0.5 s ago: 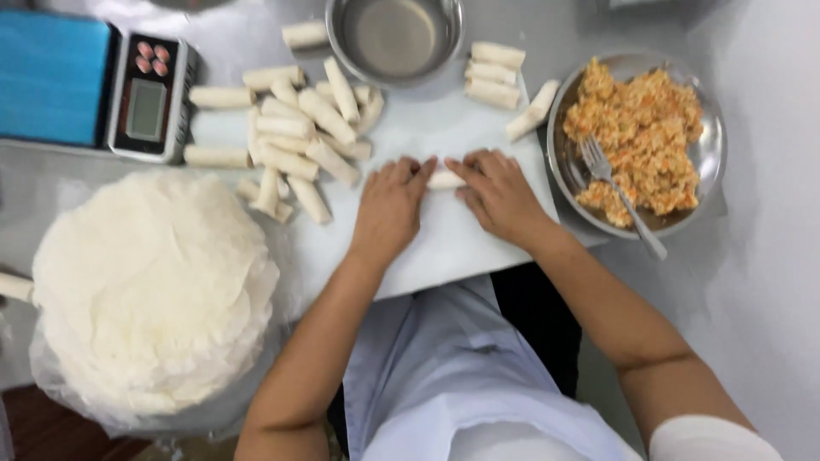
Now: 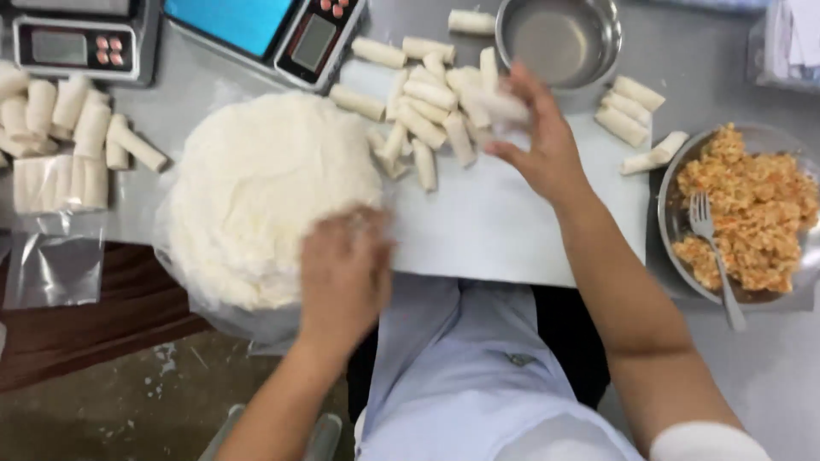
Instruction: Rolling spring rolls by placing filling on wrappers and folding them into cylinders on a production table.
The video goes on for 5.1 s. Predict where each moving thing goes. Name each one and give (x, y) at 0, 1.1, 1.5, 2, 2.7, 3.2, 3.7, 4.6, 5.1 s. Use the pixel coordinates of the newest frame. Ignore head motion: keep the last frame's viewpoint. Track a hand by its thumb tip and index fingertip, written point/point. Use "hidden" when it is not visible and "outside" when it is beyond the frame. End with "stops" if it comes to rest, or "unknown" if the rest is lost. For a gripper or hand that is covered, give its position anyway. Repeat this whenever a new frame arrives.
finished spring roll: (500, 106) (366, 6) stops
thin white spring roll wrapper: (275, 192) (101, 72) (495, 224) (567, 203) (553, 205) (549, 212) (544, 213) (556, 195) (547, 193)
metal fork: (716, 256) (716, 256) (716, 256) (716, 256) (751, 284) (728, 295) (602, 256) (731, 256) (731, 256)
portion of orange filling: hidden hidden hidden hidden (697, 249) (681, 249) (554, 240) hidden hidden
left hand: (384, 245)/(383, 214) outside (509, 197)/(490, 116) (501, 241)/(524, 227) (561, 310)/(591, 270) (554, 292)/(581, 262) (525, 282)/(532, 275) (536, 226)/(568, 212) (514, 225)/(542, 209)
right hand: (487, 147)/(517, 70) (375, 215)/(380, 151) (529, 158)/(524, 155) (598, 260)/(581, 243) (751, 293)/(755, 295) (730, 305)/(723, 297) (619, 259)/(607, 262) (550, 245)/(576, 210) (587, 224)/(609, 249)

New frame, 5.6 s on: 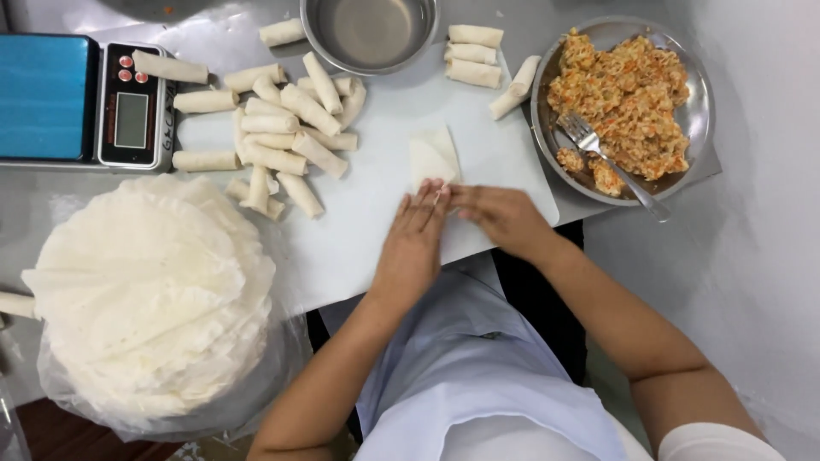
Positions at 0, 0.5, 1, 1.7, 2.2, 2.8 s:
left hand: (435, 228)/(447, 189) (462, 240)/(447, 189) (462, 237)/(446, 191) (416, 189)/(426, 169) (414, 180)/(429, 169) (412, 172)/(419, 141)
right hand: (456, 212)/(445, 199) (394, 140)/(381, 101) (428, 168)/(415, 109) (451, 185)/(444, 171) (446, 169)/(445, 162) (448, 150)/(436, 138)

